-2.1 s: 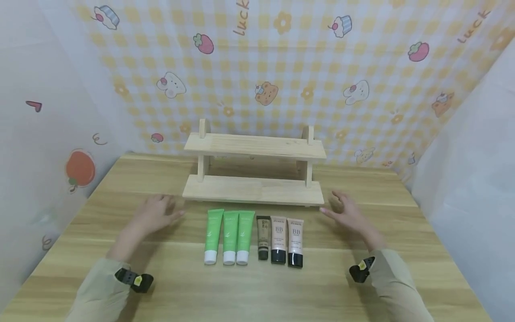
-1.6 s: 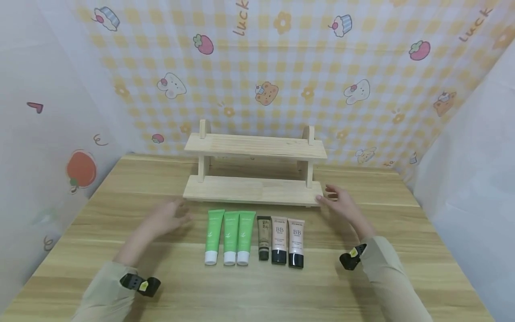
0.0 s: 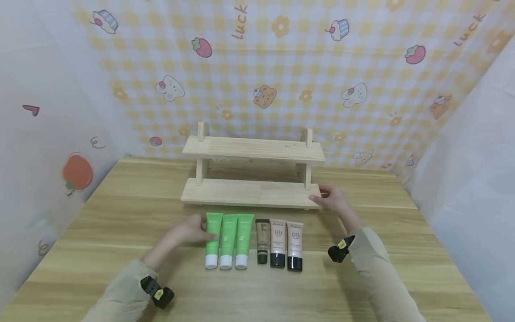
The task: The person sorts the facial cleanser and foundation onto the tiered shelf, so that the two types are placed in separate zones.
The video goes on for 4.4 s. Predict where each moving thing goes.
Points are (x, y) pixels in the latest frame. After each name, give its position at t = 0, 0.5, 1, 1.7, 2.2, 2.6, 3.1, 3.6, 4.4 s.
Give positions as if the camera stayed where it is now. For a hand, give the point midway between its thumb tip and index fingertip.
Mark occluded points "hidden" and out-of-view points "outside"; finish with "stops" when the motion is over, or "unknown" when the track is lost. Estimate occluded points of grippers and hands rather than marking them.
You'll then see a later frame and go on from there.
green facial cleanser tube with white cap: (212, 240) (214, 239) (213, 239) (213, 238) (216, 230) (223, 221) (234, 209) (244, 202) (250, 196)
left hand: (208, 234) (210, 240) (210, 240) (210, 238) (212, 231) (218, 218) (230, 205) (238, 197) (244, 192)

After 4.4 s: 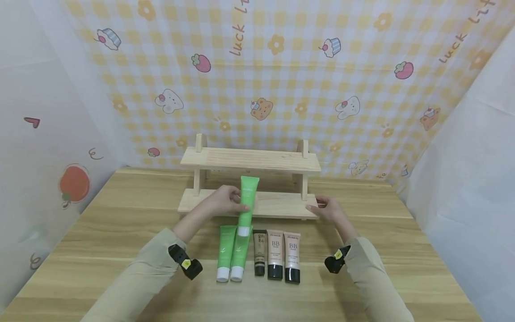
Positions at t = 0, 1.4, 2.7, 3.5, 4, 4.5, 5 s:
green facial cleanser tube with white cap: (247, 205) (257, 191) (268, 174) (278, 163) (283, 153) (285, 143) (289, 141)
left hand: (242, 201) (255, 189) (265, 174) (275, 162) (280, 151) (282, 142) (286, 139)

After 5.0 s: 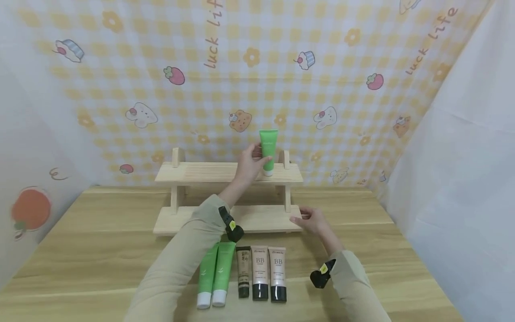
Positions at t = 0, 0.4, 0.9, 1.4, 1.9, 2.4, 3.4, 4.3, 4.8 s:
left hand: (266, 150) (269, 150) (269, 153) (259, 160) (249, 169) (236, 178) (216, 210) (201, 244) (195, 260)

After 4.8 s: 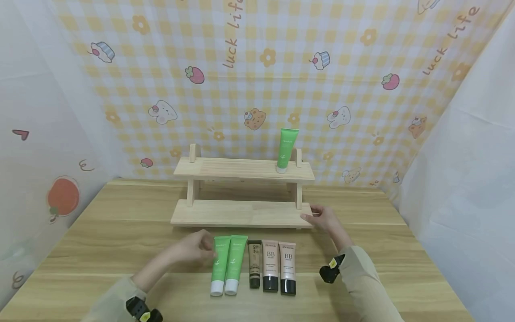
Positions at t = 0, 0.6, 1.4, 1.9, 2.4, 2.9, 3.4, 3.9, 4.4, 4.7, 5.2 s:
green facial cleanser tube with white cap: (220, 265) (220, 264) (223, 264) (222, 263) (219, 261) (219, 254) (225, 243) (229, 233) (231, 222) (235, 217) (239, 207)
left hand: (210, 250) (211, 255) (220, 265) (218, 265) (215, 264) (215, 256) (220, 243) (224, 231) (227, 221) (230, 214) (235, 206)

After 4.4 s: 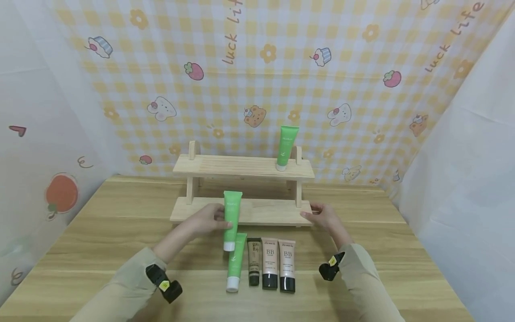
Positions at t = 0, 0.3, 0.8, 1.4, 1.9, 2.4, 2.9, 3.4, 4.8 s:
green facial cleanser tube with white cap: (231, 220) (234, 215) (239, 205) (240, 197) (242, 189) (242, 179) (241, 169) (241, 160) (248, 146)
left hand: (226, 219) (229, 212) (234, 204) (236, 197) (239, 189) (236, 179) (237, 170) (238, 161) (244, 146)

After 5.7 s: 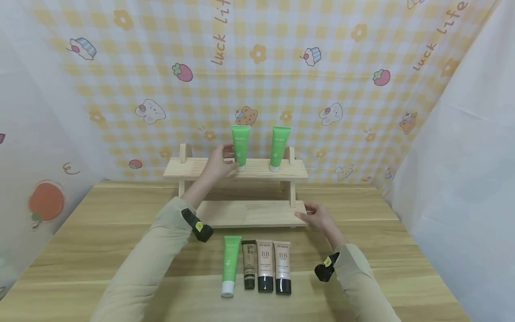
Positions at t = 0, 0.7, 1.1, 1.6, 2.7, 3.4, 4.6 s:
left hand: (232, 154) (227, 167) (227, 182) (225, 205) (223, 232) (223, 248) (229, 261)

